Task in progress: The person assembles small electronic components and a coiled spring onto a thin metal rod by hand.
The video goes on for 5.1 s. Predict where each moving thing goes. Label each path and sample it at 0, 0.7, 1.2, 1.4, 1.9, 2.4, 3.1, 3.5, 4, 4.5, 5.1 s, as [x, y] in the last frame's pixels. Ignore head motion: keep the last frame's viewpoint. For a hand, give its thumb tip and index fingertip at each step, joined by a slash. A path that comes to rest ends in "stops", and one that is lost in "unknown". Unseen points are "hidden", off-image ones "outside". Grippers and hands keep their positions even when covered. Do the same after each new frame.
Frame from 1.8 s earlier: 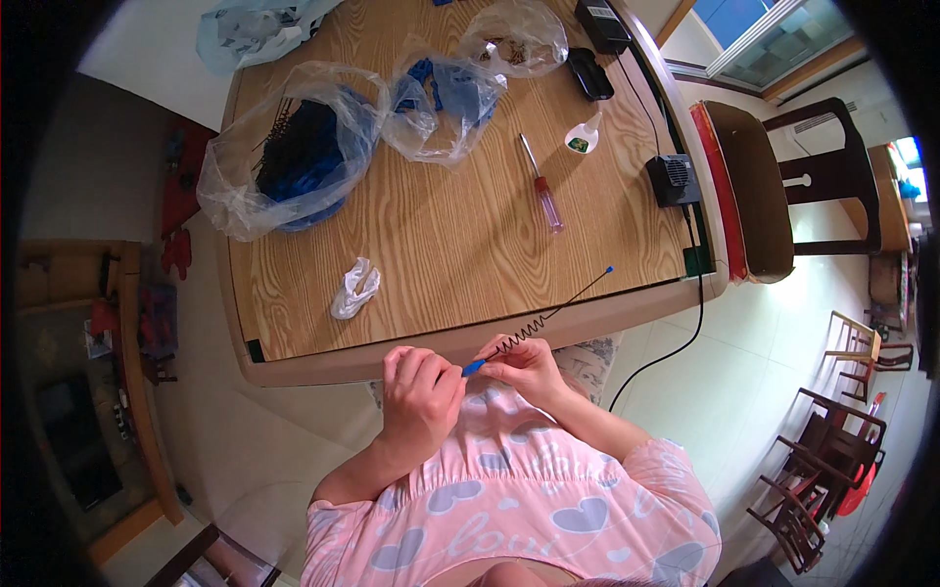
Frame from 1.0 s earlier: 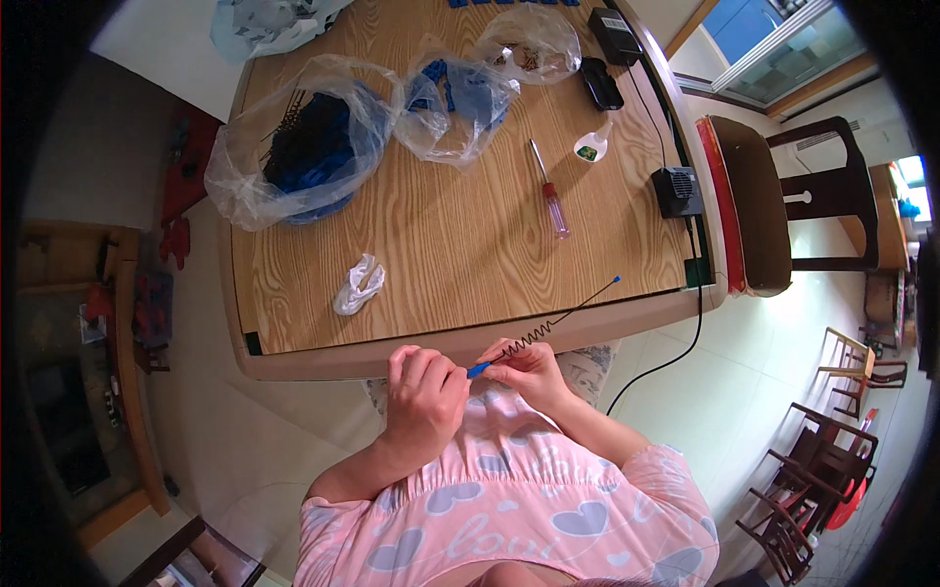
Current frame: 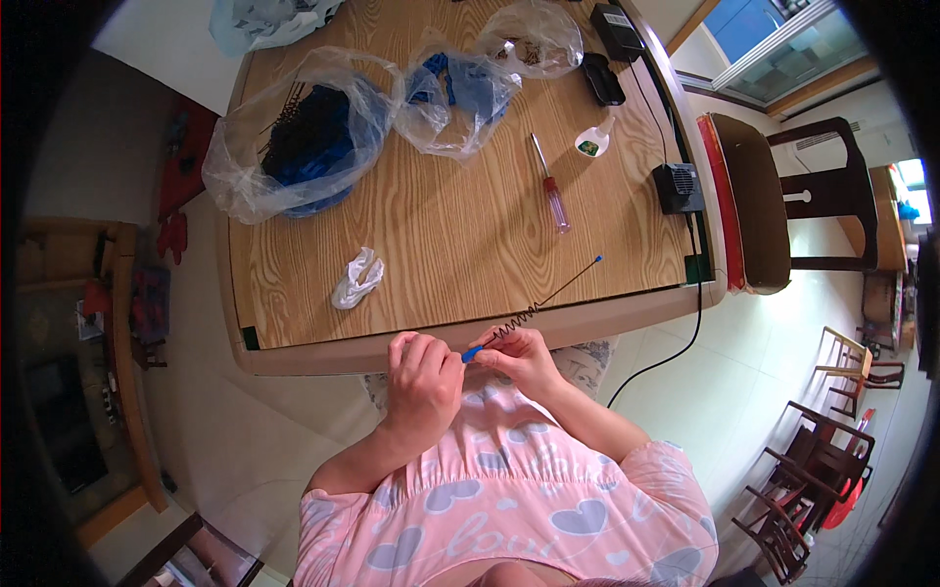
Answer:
black coiled antenna with blue base: [513, 324] [512, 301] [519, 318] [523, 314] [523, 315] [521, 309] [519, 303] [516, 300] [518, 302] [480, 281] [491, 284]
left hand: [459, 364]/[454, 366] [455, 339]/[449, 336] [458, 347]/[457, 336] [460, 344]/[462, 336] [462, 345]/[460, 333] [463, 340]/[460, 331] [463, 336]/[461, 327] unknown
right hand: [477, 355]/[471, 351] [471, 330]/[466, 321] [477, 341]/[473, 329] [480, 340]/[474, 328] [480, 338]/[475, 328] [478, 330]/[471, 321] [477, 324]/[469, 317] [476, 323]/[469, 315] [474, 324]/[468, 317] [491, 313]/[473, 309] [477, 324]/[473, 326]

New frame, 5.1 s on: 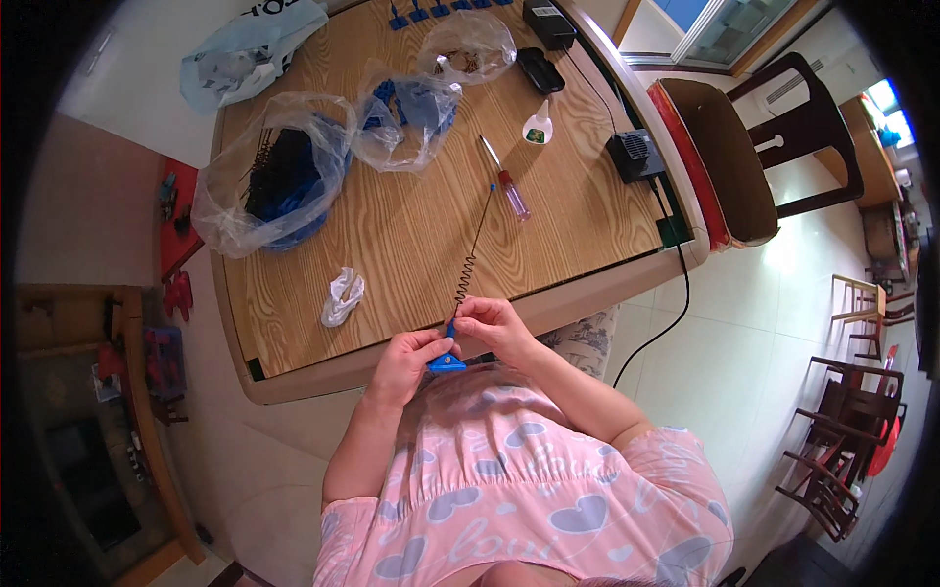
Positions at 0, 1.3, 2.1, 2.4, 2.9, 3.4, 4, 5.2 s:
black coiled antenna with blue base: [464, 283] [476, 223] stops
left hand: [447, 341]/[456, 346] [452, 287]/[451, 285] stops
right hand: [456, 322]/[454, 325] [465, 268]/[461, 264] stops

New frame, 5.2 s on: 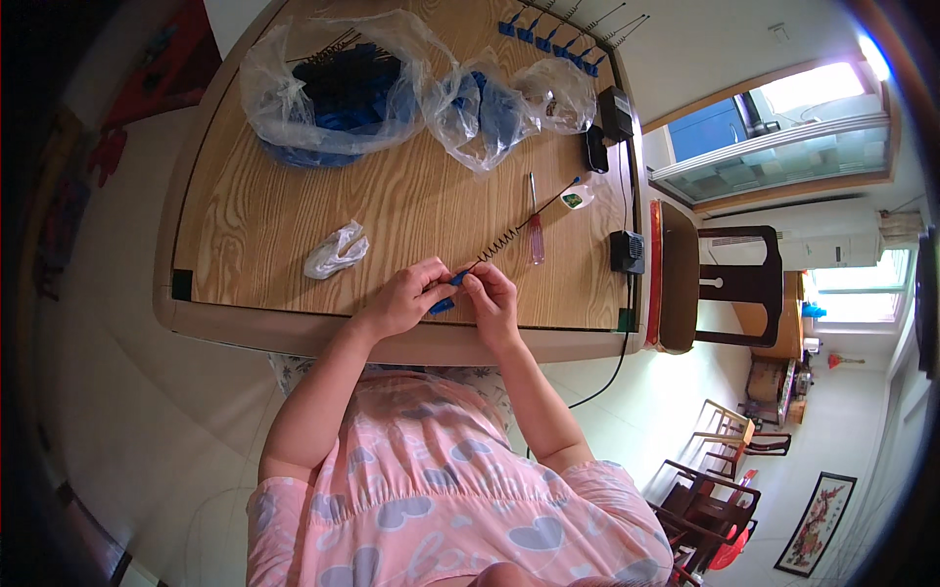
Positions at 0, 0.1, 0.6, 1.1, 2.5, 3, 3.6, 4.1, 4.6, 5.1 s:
black coiled antenna with blue base: [496, 245] [495, 256] [494, 366] [494, 382] [496, 395] [501, 392] [484, 365] [490, 365] [496, 377] [497, 385]
left hand: [452, 292]/[447, 286] [449, 303]/[444, 298] [440, 394]/[433, 387] [447, 413]/[443, 404] [441, 412]/[442, 402] [443, 413]/[445, 400] [441, 406]/[442, 412] [445, 411]/[438, 378] [442, 407]/[440, 395] [440, 409]/[443, 401]
right hand: [464, 279]/[461, 275] [463, 293]/[459, 288] [453, 389]/[449, 378] [451, 405]/[446, 394] [452, 410]/[450, 398] [453, 409]/[453, 397] [455, 394]/[448, 392] [457, 382]/[450, 381] [458, 392]/[454, 388] [452, 404]/[453, 394]

